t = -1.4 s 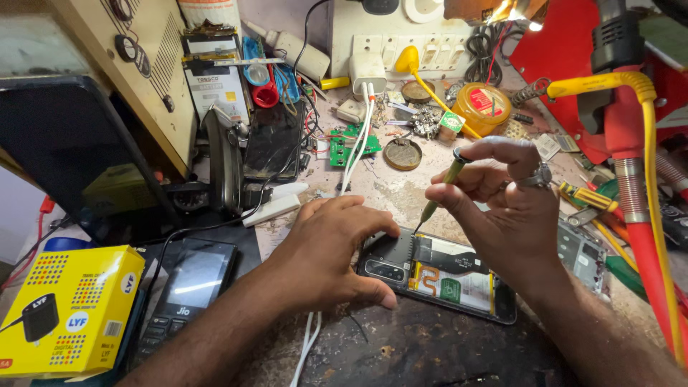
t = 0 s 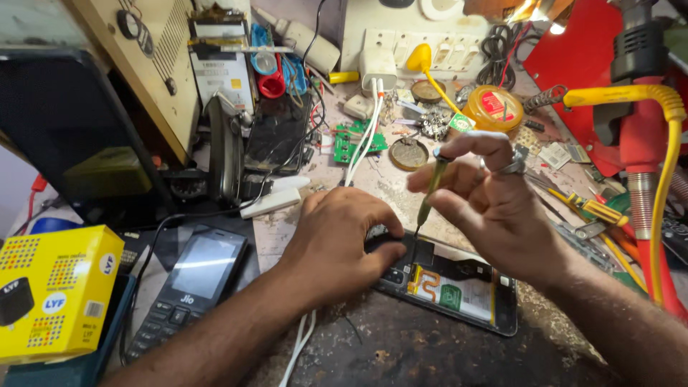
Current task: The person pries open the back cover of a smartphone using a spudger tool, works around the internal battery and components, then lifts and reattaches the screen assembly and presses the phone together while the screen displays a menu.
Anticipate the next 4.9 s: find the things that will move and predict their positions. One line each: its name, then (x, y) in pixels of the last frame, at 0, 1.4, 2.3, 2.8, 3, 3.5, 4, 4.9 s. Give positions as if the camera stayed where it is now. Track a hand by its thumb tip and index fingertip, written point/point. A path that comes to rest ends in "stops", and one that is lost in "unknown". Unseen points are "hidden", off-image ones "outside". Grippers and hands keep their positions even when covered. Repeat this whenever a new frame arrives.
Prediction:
green precision screwdriver: (431, 193) (435, 194) (441, 214) (432, 233) (441, 222) (444, 227) (444, 222) (448, 209)
left hand: (398, 253)/(396, 237) (399, 256)/(410, 236) (378, 255)/(394, 221) (383, 276)/(398, 229) (377, 294)/(396, 244) (365, 260)/(394, 227) (367, 304)/(402, 198) (372, 292)/(395, 174)
right hand: (438, 200)/(449, 157) (432, 218)/(451, 154) (445, 239)/(470, 177) (429, 264)/(452, 208) (437, 242)/(473, 183) (433, 243)/(470, 183) (432, 248)/(454, 191) (457, 226)/(484, 169)

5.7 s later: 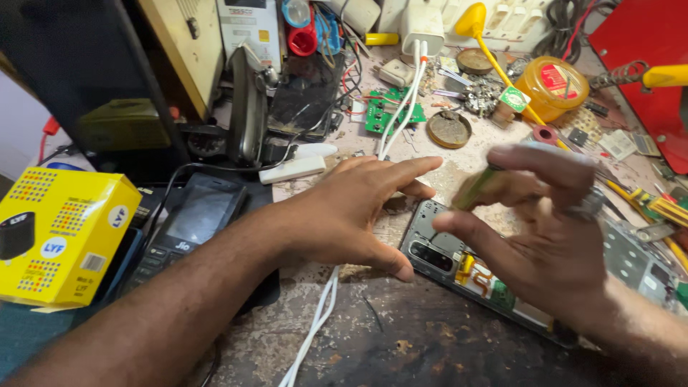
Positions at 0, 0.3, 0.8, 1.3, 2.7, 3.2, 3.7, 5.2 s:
green precision screwdriver: (469, 198) (465, 199) (463, 197) (468, 193) (476, 191) (463, 201) (477, 187) (455, 200)
left hand: (406, 282)/(441, 152) (407, 281)/(443, 156) (407, 282)/(443, 155) (410, 285)/(444, 155) (410, 291)/(446, 156) (412, 289)/(447, 156) (411, 290)/(447, 157) (405, 283)/(423, 216)
right hand: (456, 224)/(515, 152) (461, 211)/(503, 146) (455, 218)/(492, 147) (455, 218)/(488, 138) (434, 228)/(513, 152) (444, 233)/(498, 163) (441, 225)/(491, 156) (455, 216)/(474, 159)

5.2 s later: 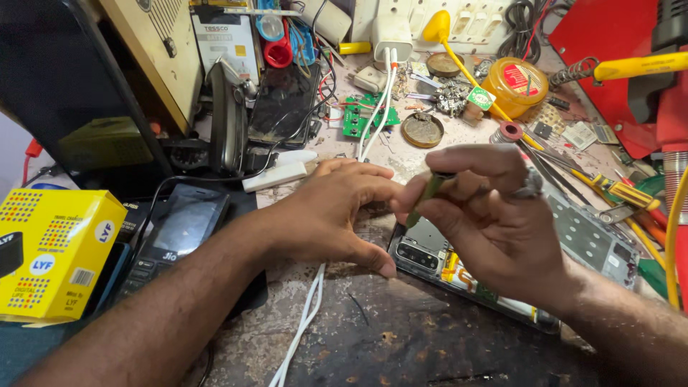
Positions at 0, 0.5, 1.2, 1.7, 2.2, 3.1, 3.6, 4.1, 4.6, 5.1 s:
green precision screwdriver: (427, 196) (422, 195) (381, 216) (349, 235) (490, 136) (466, 193) (462, 215) (476, 236) (482, 234) (493, 204)
left hand: (388, 279)/(402, 214) (389, 277)/(403, 202) (389, 279)/(410, 191) (393, 287)/(409, 192) (418, 291)/(418, 217) (441, 264)/(407, 218) (450, 271)/(411, 207) (443, 264)/(417, 256) (443, 236)/(411, 233) (433, 188)/(415, 176)
right hand: (429, 210)/(441, 156) (429, 217)/(443, 152) (402, 217)/(420, 159) (394, 250)/(375, 225) (484, 184)/(474, 141) (471, 232)/(477, 221) (479, 308)/(485, 235) (474, 312)/(462, 229) (478, 306)/(464, 224) (474, 215)/(472, 202)

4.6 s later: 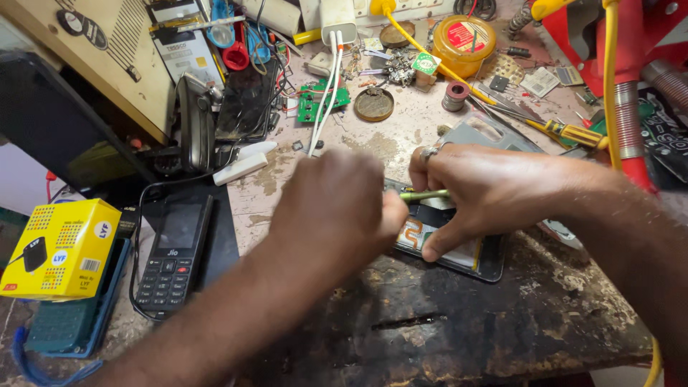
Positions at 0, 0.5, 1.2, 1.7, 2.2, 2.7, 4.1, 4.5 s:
green precision screwdriver: (430, 195) (445, 165) (436, 132) (421, 189) (464, 86) (456, 138) (445, 145) (453, 140)
opened smartphone with exposed battery: (428, 231) (426, 229) (424, 229) (421, 231) (382, 223) (380, 224) (384, 214) (384, 215)
left hand: (385, 201)/(359, 202) (390, 158)/(374, 149) (384, 264)/(383, 126) (374, 266)/(363, 122) (334, 258)/(350, 160) (381, 263)/(385, 187) (387, 261)/(401, 201) (389, 262)/(401, 203)
right hand: (426, 260)/(418, 187) (425, 178)/(429, 166) (418, 148)/(405, 140) (420, 193)/(405, 185) (464, 90)/(459, 76) (461, 146)/(491, 87) (451, 162)/(472, 113) (454, 164)/(489, 105)

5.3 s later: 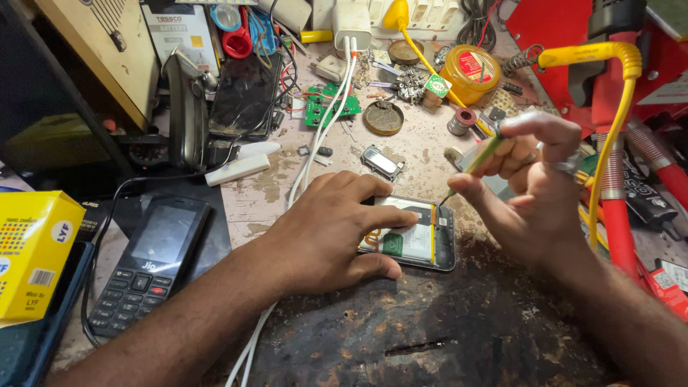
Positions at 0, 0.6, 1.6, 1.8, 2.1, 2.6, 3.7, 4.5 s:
green precision screwdriver: (473, 167) (473, 165) (470, 168) (480, 183) (473, 184) (479, 181) (482, 191) (481, 205)
left hand: (398, 282)/(412, 222) (398, 281)/(412, 221) (393, 269)/(405, 216) stops
right hand: (459, 177)/(512, 125) (472, 185)/(508, 134) (476, 195)/(498, 134) (476, 196)/(507, 150) (469, 199)/(499, 153) (475, 195)/(510, 147) (471, 216)/(519, 155) (464, 228)/(503, 182)

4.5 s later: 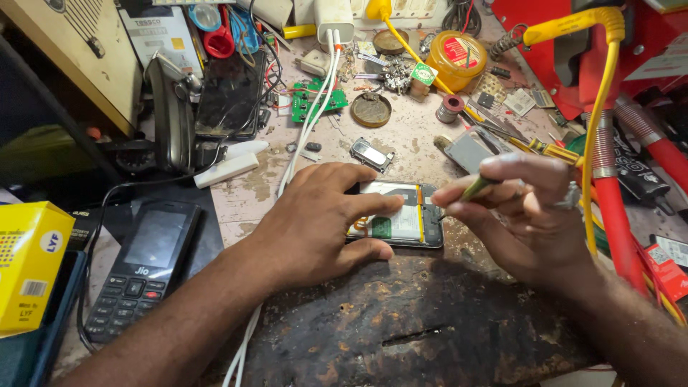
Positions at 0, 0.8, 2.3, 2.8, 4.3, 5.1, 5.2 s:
green precision screwdriver: (471, 191) (474, 175) (466, 194) (468, 196) (452, 208) (447, 214) (454, 210)
opened smartphone with exposed battery: (376, 213) (377, 213) (376, 211) hidden (364, 208) stops
right hand: (456, 215)/(491, 166) (462, 192)/(504, 130) (459, 218)/(495, 153) (451, 229)/(502, 163) (455, 239)/(480, 178) (438, 253)/(473, 187) (443, 237)/(477, 173)

